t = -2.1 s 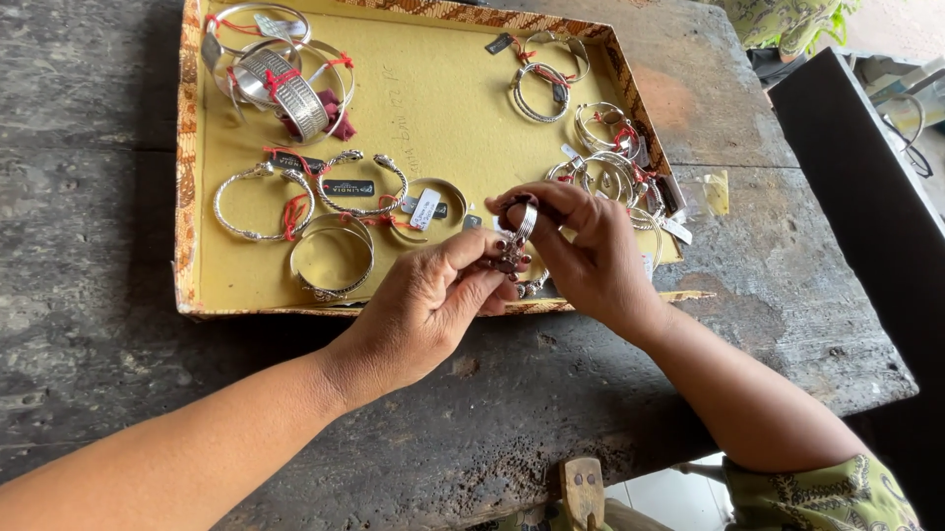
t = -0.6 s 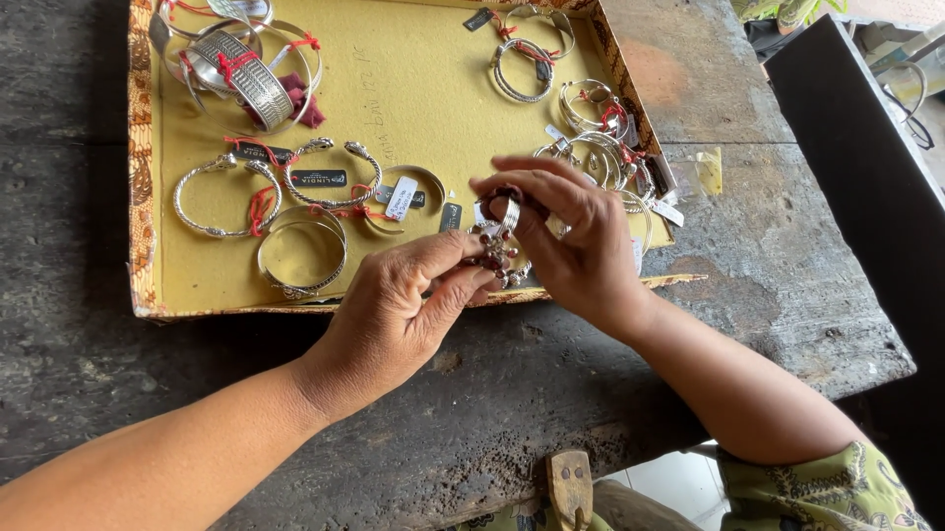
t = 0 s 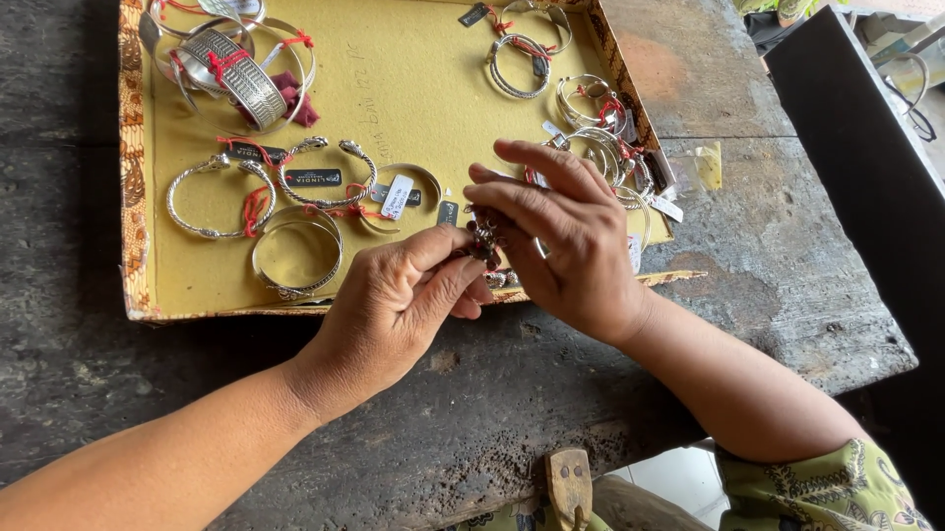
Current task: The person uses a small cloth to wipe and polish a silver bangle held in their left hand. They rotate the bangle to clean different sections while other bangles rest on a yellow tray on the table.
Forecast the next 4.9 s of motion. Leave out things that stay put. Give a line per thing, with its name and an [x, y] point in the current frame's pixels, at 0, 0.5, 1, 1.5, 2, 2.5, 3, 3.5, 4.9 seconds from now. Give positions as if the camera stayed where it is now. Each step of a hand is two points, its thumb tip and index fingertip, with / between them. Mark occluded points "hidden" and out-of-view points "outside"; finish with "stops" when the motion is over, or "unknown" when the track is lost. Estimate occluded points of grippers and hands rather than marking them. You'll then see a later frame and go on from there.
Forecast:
silver bangle with dark red stones: [483, 240] [481, 243] [466, 252] [465, 243] [459, 255] [473, 243] [492, 232] [483, 242] [473, 220]
small maroon polishing cloth: [493, 220] [528, 196] [497, 248] [505, 233] [492, 263] [491, 228] [533, 195] [493, 218] [469, 198]
left hand: [482, 266]/[490, 268] [456, 259]/[477, 267] [455, 257]/[466, 268] [447, 249]/[475, 260] [456, 254]/[473, 270] [458, 253]/[471, 254] [468, 259]/[471, 251] [465, 255]/[470, 244] [462, 249]/[467, 264]
right hand: [488, 213]/[472, 190] [538, 199]/[498, 166] [483, 252]/[471, 226] [521, 234]/[505, 222] [489, 264]/[479, 247] [488, 229]/[477, 215] [536, 185]/[523, 179] [493, 214]/[469, 190] [484, 200]/[458, 195]

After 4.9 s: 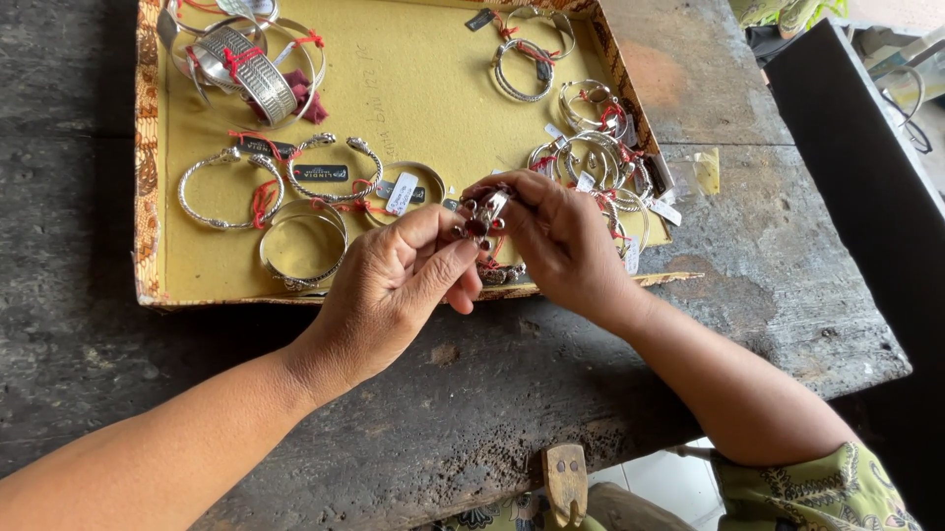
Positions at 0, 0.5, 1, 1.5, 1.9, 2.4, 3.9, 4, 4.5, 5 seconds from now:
silver bangle with dark red stones: [486, 218] [489, 228] [481, 214] [470, 242] [483, 222] [477, 218] [479, 221] [480, 224] stops
small maroon polishing cloth: [481, 198] [482, 209] [515, 161] [465, 229] [493, 206] [484, 212] [458, 207] [459, 212] [472, 205] [509, 198]
left hand: [474, 246]/[479, 262] [482, 259]/[488, 260] [473, 244]/[491, 242] [479, 253]/[478, 272] [473, 243]/[494, 235] [467, 237]/[497, 238] [457, 239]/[459, 221] [460, 244]/[457, 235] [462, 238]/[454, 246] [460, 244]/[471, 244]
right hand: [496, 200]/[471, 195] [502, 207]/[468, 200] [535, 179]/[504, 151] [477, 257]/[446, 188] [512, 214]/[478, 175] [486, 220]/[472, 195] [453, 227]/[440, 199] [457, 222]/[444, 203] [457, 216]/[438, 210] [482, 193]/[466, 186]

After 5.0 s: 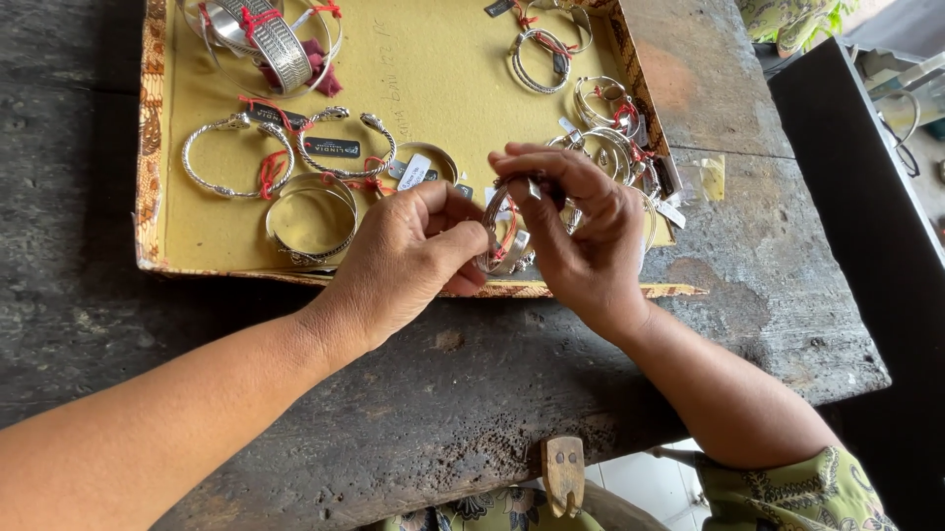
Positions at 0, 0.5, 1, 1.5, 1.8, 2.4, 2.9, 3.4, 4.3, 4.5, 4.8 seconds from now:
silver bangle with dark red stones: [503, 218] [492, 211] [479, 185] [499, 206] [512, 199] [515, 199] [509, 220] [513, 235] [522, 240] [526, 243] [503, 258]
small maroon polishing cloth: [540, 189] [540, 180] [546, 134] [534, 185] [539, 181] [535, 169] [527, 195] [522, 211] [521, 208] [518, 205] [515, 213]
left hand: [482, 233]/[492, 233] [472, 201]/[480, 206] [489, 206]/[461, 175] [515, 238]/[497, 229] [515, 232]/[525, 230] [513, 240]/[525, 237] [510, 256]/[508, 260] [516, 262]/[502, 281] [518, 273]/[501, 293] [518, 277]/[521, 280] [510, 263]/[493, 299]
right hand: [513, 182]/[497, 174] [518, 176]/[497, 160] [562, 155]/[536, 114] [533, 183]/[510, 164] [540, 175]/[510, 153] [537, 176]/[510, 147] [527, 193]/[498, 173] [526, 205]/[505, 191] [541, 223]/[492, 198] [516, 202]/[479, 205] [512, 242]/[490, 204]

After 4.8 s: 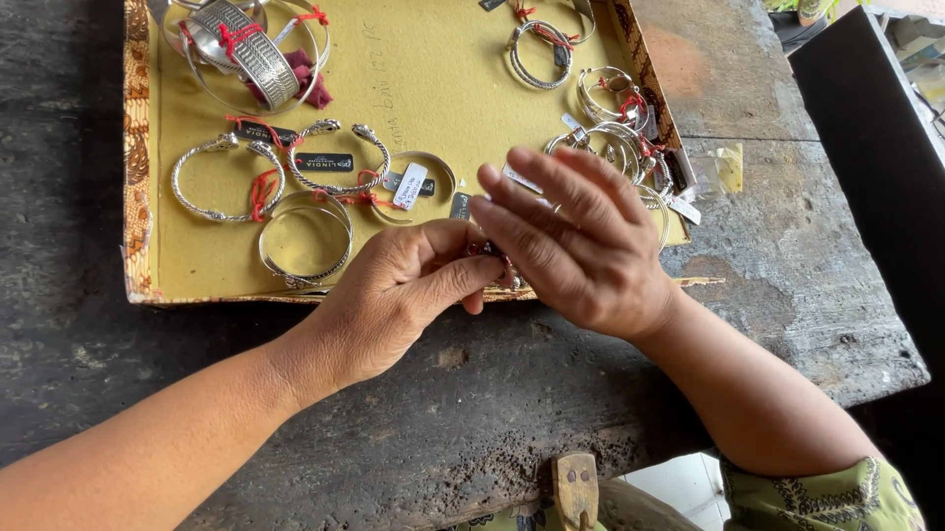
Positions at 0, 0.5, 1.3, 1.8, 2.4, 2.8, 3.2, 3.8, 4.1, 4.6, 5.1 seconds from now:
silver bangle with dark red stones: [493, 255] [520, 249] [508, 225] [479, 234] [478, 214] [456, 149] [436, 117] [442, 152] [452, 162] [448, 157] [464, 151]
small maroon polishing cloth: [505, 208] [501, 221] [509, 198] [500, 232] [522, 202] [505, 162] [466, 125] [481, 161] [496, 177] [484, 180] [500, 155]
left hand: [500, 261]/[485, 297] [508, 291]/[500, 297] [504, 261]/[509, 263] [497, 251]/[493, 263] [484, 233]/[488, 224] [445, 155]/[460, 115] [412, 80]/[446, 94] [424, 104]/[445, 109] [430, 109]/[454, 109] [447, 105]/[461, 99] [466, 102]/[484, 101]
right hand: [499, 239]/[474, 201] [504, 211]/[468, 177] [520, 201]/[498, 179] [509, 229]/[467, 197] [528, 207]/[518, 215] [502, 175]/[489, 182] [464, 130]/[452, 126] [473, 157]/[460, 157] [487, 163]/[452, 161] [471, 177]/[466, 157] [491, 141]/[489, 138]

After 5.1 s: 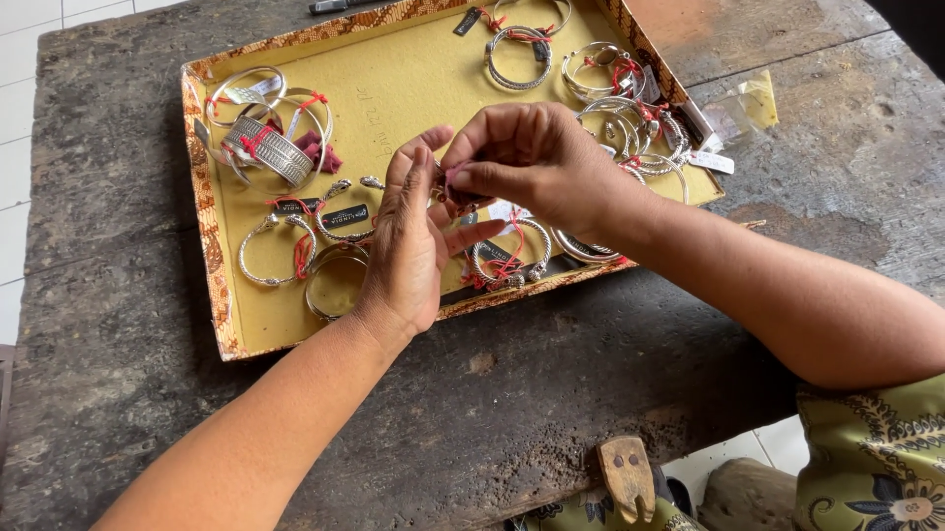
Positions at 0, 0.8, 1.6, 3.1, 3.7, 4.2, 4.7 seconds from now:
silver bangle with dark red stones: [440, 189] [437, 188] hidden [446, 211] [470, 204] [461, 219] [468, 211]
small maroon polishing cloth: [461, 187] [451, 194] [431, 198] [424, 205] [466, 206] [481, 231] [465, 237]
left hand: [422, 150]/[451, 138] [420, 161]/[450, 158] [409, 160]/[454, 159] [417, 165]/[460, 175] [440, 160]/[490, 167] [427, 172]/[471, 197] [428, 165]/[458, 170]
right hand: [448, 179]/[447, 176] [446, 207]/[443, 190] [430, 193]/[436, 193] [415, 203]/[426, 204] [462, 218]/[465, 208] [487, 233]/[487, 228] [466, 234]/[464, 235]

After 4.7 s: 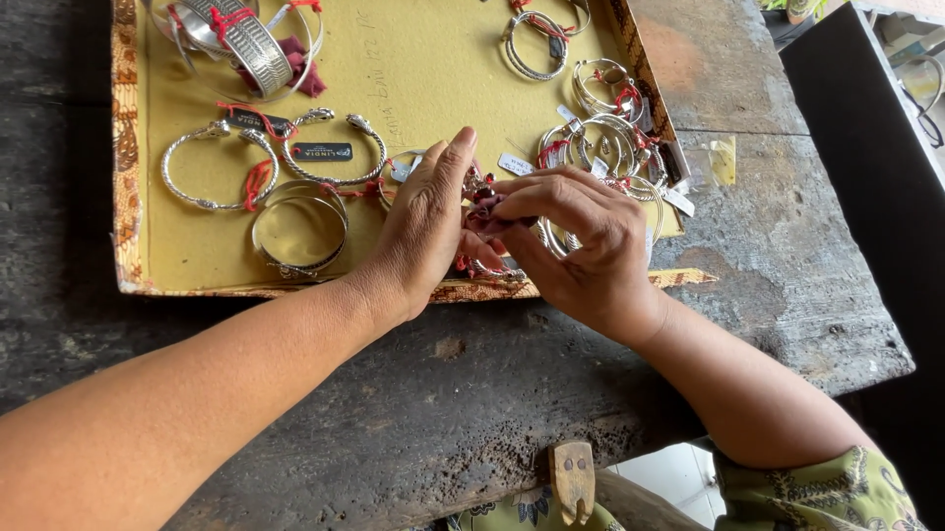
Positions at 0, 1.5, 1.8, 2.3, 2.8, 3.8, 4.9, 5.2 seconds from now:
silver bangle with dark red stones: [478, 192] [494, 205] [492, 204] [496, 213] [486, 201] [493, 199] stops
small maroon polishing cloth: [493, 218] [512, 231] [533, 212] [525, 203] [506, 205] [520, 223] [510, 209] [526, 203]
left hand: [468, 130]/[467, 146] [477, 151]/[492, 185] [463, 149]/[476, 179] [476, 150]/[483, 183] [462, 145]/[474, 172] [472, 149]/[474, 184] [482, 148]/[471, 170] [484, 147]/[481, 170]
right hand: [493, 216]/[496, 216] [507, 218]/[510, 218] [535, 195]/[537, 191] [521, 178]/[524, 183] [492, 225]/[510, 208] [516, 215]/[524, 206] [504, 217]/[519, 207] [528, 198]/[534, 190]

